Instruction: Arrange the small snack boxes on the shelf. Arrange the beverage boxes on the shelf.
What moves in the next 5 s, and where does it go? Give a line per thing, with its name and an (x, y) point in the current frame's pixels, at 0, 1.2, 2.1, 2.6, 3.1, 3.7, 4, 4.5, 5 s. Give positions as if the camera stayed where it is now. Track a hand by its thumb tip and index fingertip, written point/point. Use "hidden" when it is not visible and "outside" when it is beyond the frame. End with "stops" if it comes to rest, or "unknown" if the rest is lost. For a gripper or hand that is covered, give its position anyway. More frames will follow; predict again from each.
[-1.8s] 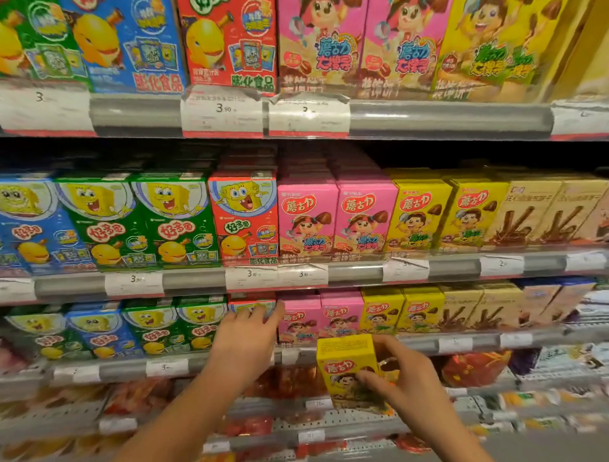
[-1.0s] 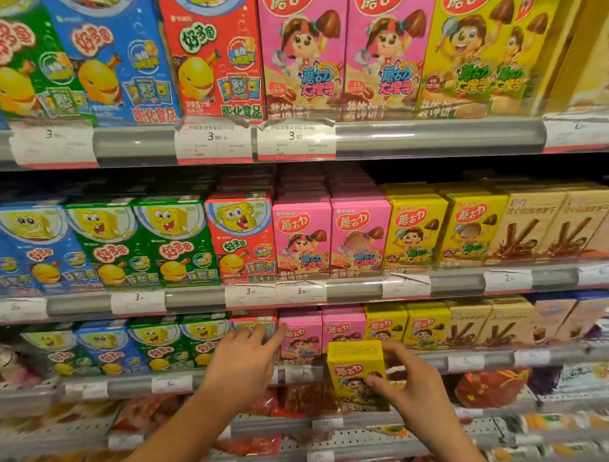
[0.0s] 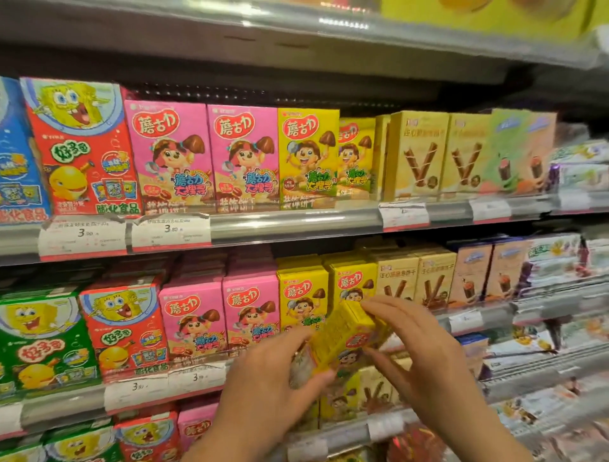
yellow chocolate mushroom biscuit box: (335, 345) (373, 157) (366, 158) stops
left hand: (339, 379)/(320, 330) (291, 265)/(291, 224) (298, 278)/(292, 228) (236, 281)/(233, 231) (11, 299)/outside outside outside outside outside
right hand: (364, 352)/(363, 304) (394, 149)/(390, 108) (375, 135)/(363, 108) (303, 265)/(293, 228) (273, 260)/(284, 215) (86, 334)/(93, 253) (86, 341)/(89, 254) (74, 331)/(84, 258) outside

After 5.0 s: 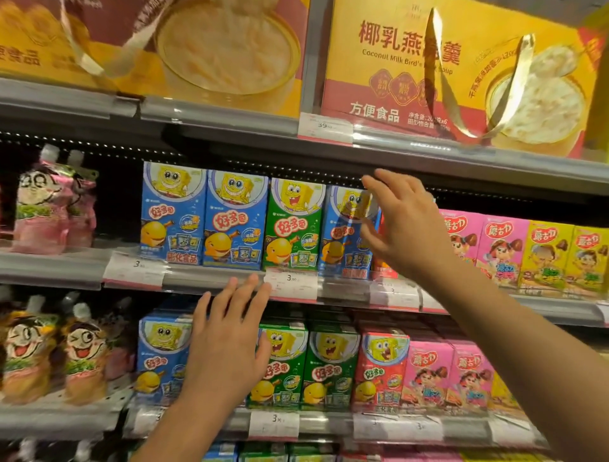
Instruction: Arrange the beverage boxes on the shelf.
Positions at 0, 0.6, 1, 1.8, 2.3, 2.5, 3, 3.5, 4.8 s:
blue SpongeBob snack box: (346, 231) (351, 232) (381, 236) (312, 342) (302, 358) (274, 444) outside outside outside
left hand: (260, 340)/(262, 290) (259, 337)/(262, 289) (263, 338)/(264, 289) (241, 321)/(254, 296) outside outside/(193, 459) outside/(207, 455) outside outside
right hand: (365, 223)/(370, 181) (364, 219)/(368, 191) (399, 257)/(398, 216) (349, 310)/(340, 307) (328, 327)/(324, 325) (295, 414)/(293, 404) outside outside outside

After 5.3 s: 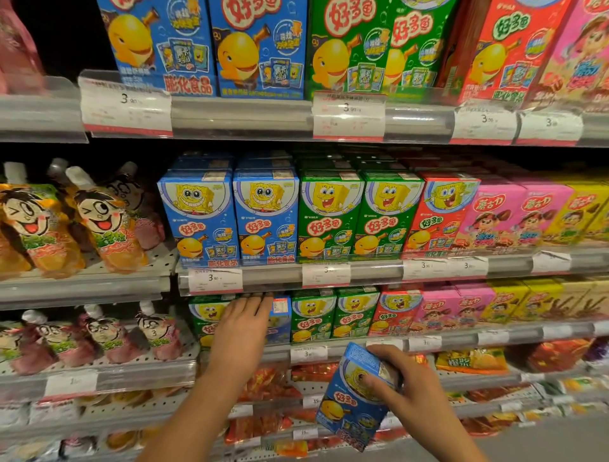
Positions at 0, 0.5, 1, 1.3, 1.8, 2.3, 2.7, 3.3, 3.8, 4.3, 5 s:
blue SpongeBob snack box: (357, 396) (354, 391) (314, 382) (282, 379) (219, 356) (206, 339) (210, 324) (214, 323) (214, 316) stops
green SpongeBob snack box: (207, 320) (207, 320) (225, 322) (211, 330) (146, 366) (139, 367) (142, 362) (143, 359) (173, 357) (299, 323) (438, 236)
left hand: (252, 351)/(262, 308) (262, 340)/(259, 303) (207, 343)/(210, 309) (184, 364)/(192, 320) (140, 383)/(144, 343) (129, 381)/(133, 348) (133, 381)/(129, 348) (137, 378)/(128, 349) (163, 368)/(171, 328) (300, 323)/(293, 255) (458, 244)/(427, 176)
right hand: (365, 377)/(366, 354) (360, 372)/(359, 352) (318, 369)/(318, 338) (280, 378)/(281, 346) (228, 364)/(221, 334) (213, 354)/(208, 318) (225, 338)/(214, 307) (226, 330)/(223, 294) (217, 342)/(213, 325) (321, 312)/(325, 273) (487, 238)/(479, 187)

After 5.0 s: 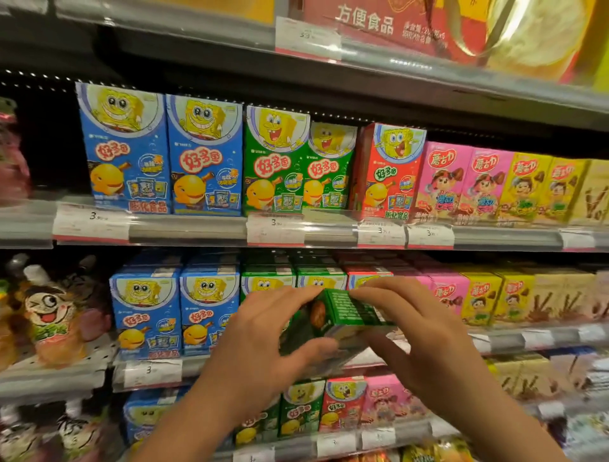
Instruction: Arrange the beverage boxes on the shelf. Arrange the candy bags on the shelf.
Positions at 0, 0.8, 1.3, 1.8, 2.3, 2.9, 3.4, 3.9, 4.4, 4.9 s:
green SpongeBob snack box: (335, 329) (366, 157) (347, 164) (339, 168) (332, 170) (332, 170) (332, 170) (332, 170) hidden hidden
left hand: (332, 338)/(320, 281) (296, 310)/(277, 255) (299, 309)/(282, 248) (305, 307)/(278, 246) (306, 306)/(279, 246) (306, 306)/(282, 249) outside/(312, 450) outside outside/(302, 458) outside/(302, 461)
right hand: (365, 330)/(356, 290) (398, 160)/(398, 116) (365, 153)/(358, 113) (349, 134)/(341, 110) (376, 172)/(368, 131) (400, 414)/(387, 359) (394, 406)/(388, 356) (389, 411)/(390, 354) outside/(372, 440) outside/(365, 441)

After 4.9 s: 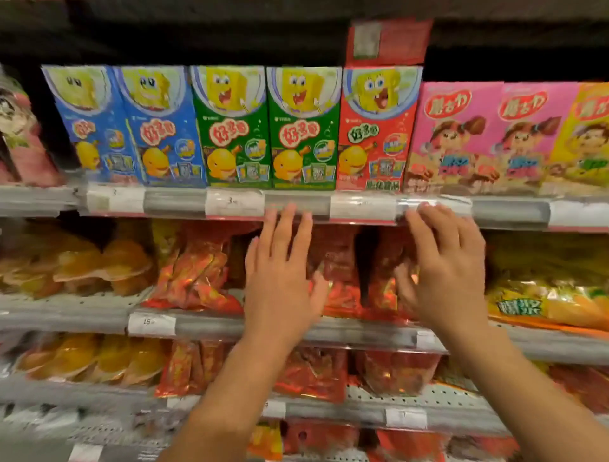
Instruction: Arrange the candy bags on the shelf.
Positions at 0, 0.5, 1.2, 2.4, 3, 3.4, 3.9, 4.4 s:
yellow orange peel candy bag: (544, 284) (544, 284) (542, 277) (415, 403) (277, 412) (172, 414) (150, 457) outside
red candy bag: (193, 269) (193, 269) (193, 269) (193, 269) (193, 269) (193, 269) (193, 268) (218, 284)
left hand: (316, 274)/(305, 219) (334, 366)/(318, 316) (334, 375)/(316, 316) (328, 371)/(319, 321) (276, 432)/(276, 397) (168, 440)/(151, 410) outside outside
right hand: (407, 259)/(413, 215) (446, 306)/(446, 279) (540, 293)/outside (433, 443)/(432, 377) (292, 446)/(287, 386) (224, 304)/(240, 288) (172, 276)/(215, 267) (238, 286)/(254, 299)

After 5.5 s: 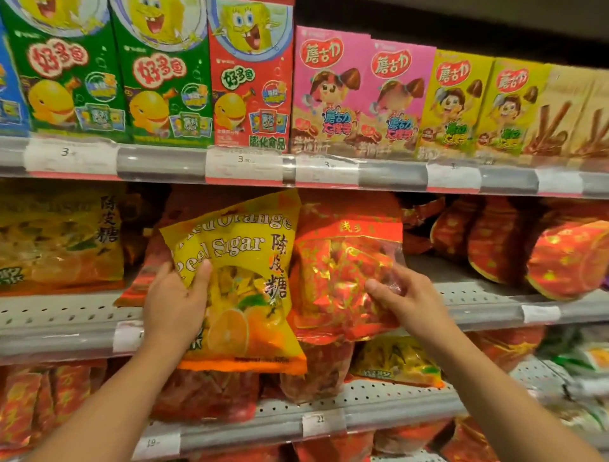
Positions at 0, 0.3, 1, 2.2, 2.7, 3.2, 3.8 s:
yellow orange peel candy bag: (238, 284) (240, 286) (237, 285) (242, 290) (242, 291) (80, 271) (26, 247)
red candy bag: (344, 267) (386, 272) (438, 250) (419, 245) stops
left hand: (207, 260)/(204, 263) (207, 259)/(199, 276) (207, 259)/(195, 300) (205, 258)/(203, 283) (174, 269)/(172, 256) (32, 344)/(9, 303) (34, 338)/outside
right hand: (365, 280)/(362, 269) (410, 290)/(405, 278) (456, 266)/(473, 272) (249, 278)/(271, 260) (256, 297)/(264, 278) (104, 266)/(115, 252) (54, 254)/(80, 235)

